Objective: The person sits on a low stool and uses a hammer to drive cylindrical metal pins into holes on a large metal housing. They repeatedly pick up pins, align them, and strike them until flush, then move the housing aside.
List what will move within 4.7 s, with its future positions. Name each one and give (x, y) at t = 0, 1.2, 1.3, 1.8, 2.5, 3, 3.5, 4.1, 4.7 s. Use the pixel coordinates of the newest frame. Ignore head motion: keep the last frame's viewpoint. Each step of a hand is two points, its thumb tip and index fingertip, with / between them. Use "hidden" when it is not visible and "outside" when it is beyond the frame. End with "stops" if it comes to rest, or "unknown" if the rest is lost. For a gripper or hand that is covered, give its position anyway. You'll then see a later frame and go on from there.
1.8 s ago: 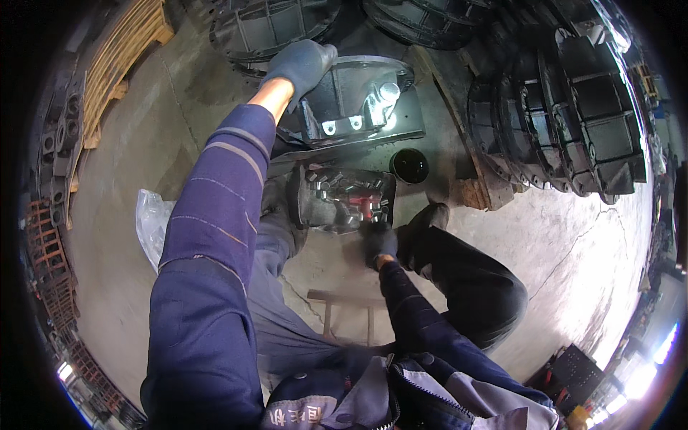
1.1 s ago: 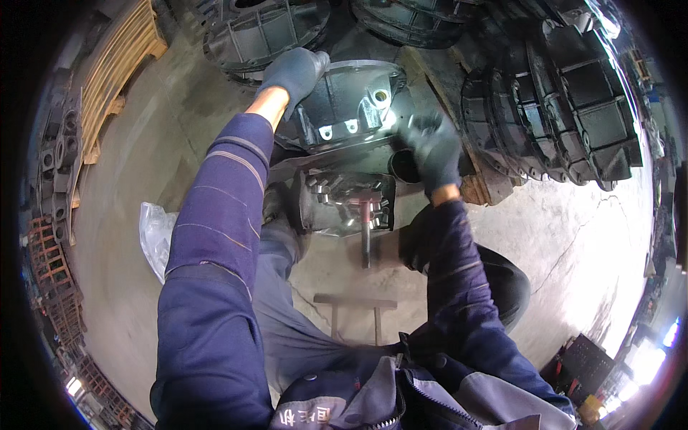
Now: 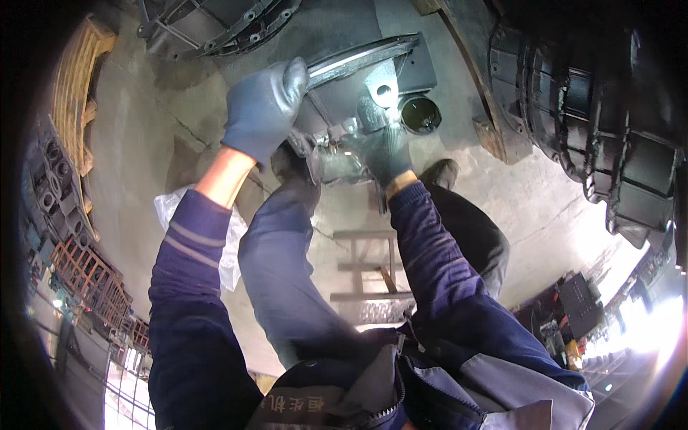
dark metal bell housing: (346, 95) (339, 103) (343, 100) (403, 209) (567, 359) (606, 358) (640, 310) hidden hidden
left hand: (305, 65)/(293, 78) (307, 73)/(298, 87) (306, 69)/(299, 84) (409, 263)/(400, 228) (581, 402)/(570, 401) (616, 383)/(610, 382) (653, 329)/(650, 322) unknown
right hand: (359, 127)/(361, 114) (356, 112)/(353, 103) (373, 111)/(360, 93) (442, 227)/(418, 211) (541, 341)/(548, 331) (584, 355)/(589, 345) (625, 311)/(630, 294) unknown

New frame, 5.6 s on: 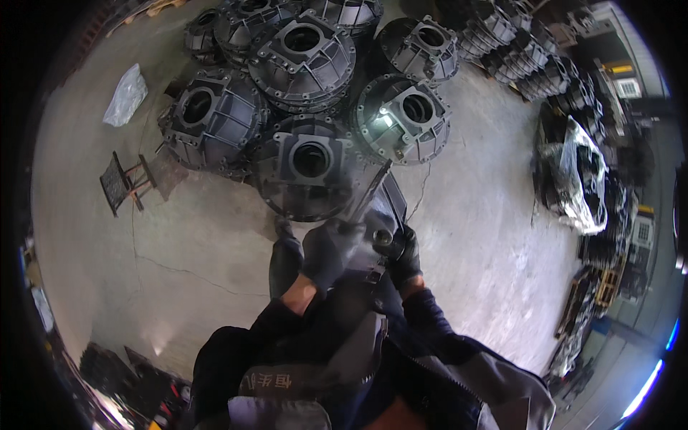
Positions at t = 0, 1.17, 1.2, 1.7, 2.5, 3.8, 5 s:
dark metal bell housing: (374, 226) (427, 118) (426, 116) (399, 121) (402, 121) (405, 122) (408, 118)
left hand: (358, 227)/(348, 228) (441, 170)/(428, 169) (439, 167)/(425, 167) (449, 167)/(442, 164) (425, 170)/(419, 169) (397, 181)/(399, 171) (382, 281)/(377, 274)
right hand: (396, 228)/(388, 224) (446, 130)/(447, 124) (444, 129)/(446, 123) (428, 135)/(423, 121) (423, 128)/(421, 116) (423, 138)/(424, 125) (420, 127)/(415, 109)

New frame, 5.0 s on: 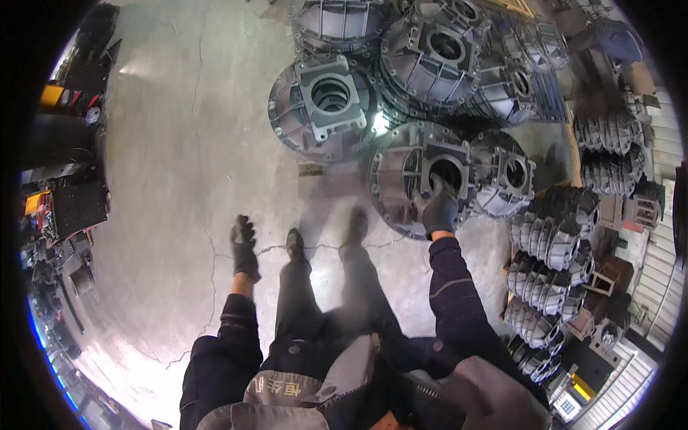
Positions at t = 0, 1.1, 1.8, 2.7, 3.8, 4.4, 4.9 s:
dark metal bell housing: (339, 19) (339, 19) (339, 19) (339, 19) (346, 7) (272, 9) (211, 268)
left hand: (240, 222)/(247, 218) (148, 206)/(149, 218) (143, 210)/(141, 214) (167, 95)/(162, 92) (193, 33)/(188, 33) outside (199, 264)/(204, 263)
right hand: (417, 190)/(434, 176) (293, 236)/(300, 237) (272, 192)/(277, 195) (317, 36)/(319, 36) (370, 8)/(366, 13) (287, 42)/(307, 49) (207, 290)/(219, 292)

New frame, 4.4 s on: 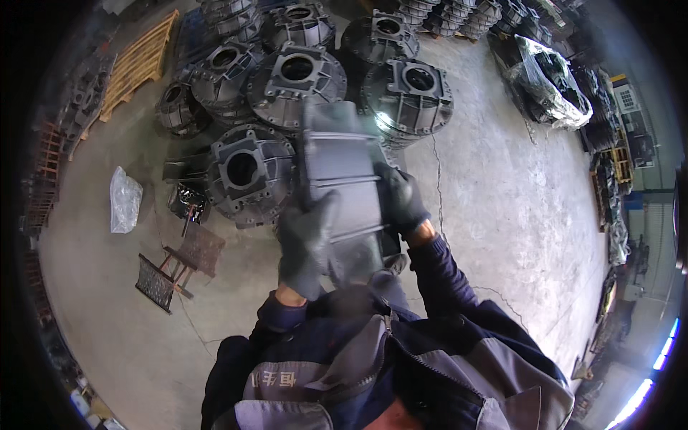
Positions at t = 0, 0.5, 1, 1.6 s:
dark metal bell housing: (346, 193) (501, 244) (539, 189) (512, 82)
left hand: (333, 195)/(331, 187) (514, 236)/(510, 236) (553, 176)/(548, 175) (519, 71)/(513, 72)
right hand: (376, 178)/(372, 165) (511, 252)/(510, 243) (548, 204)/(543, 199) (520, 90)/(516, 84)

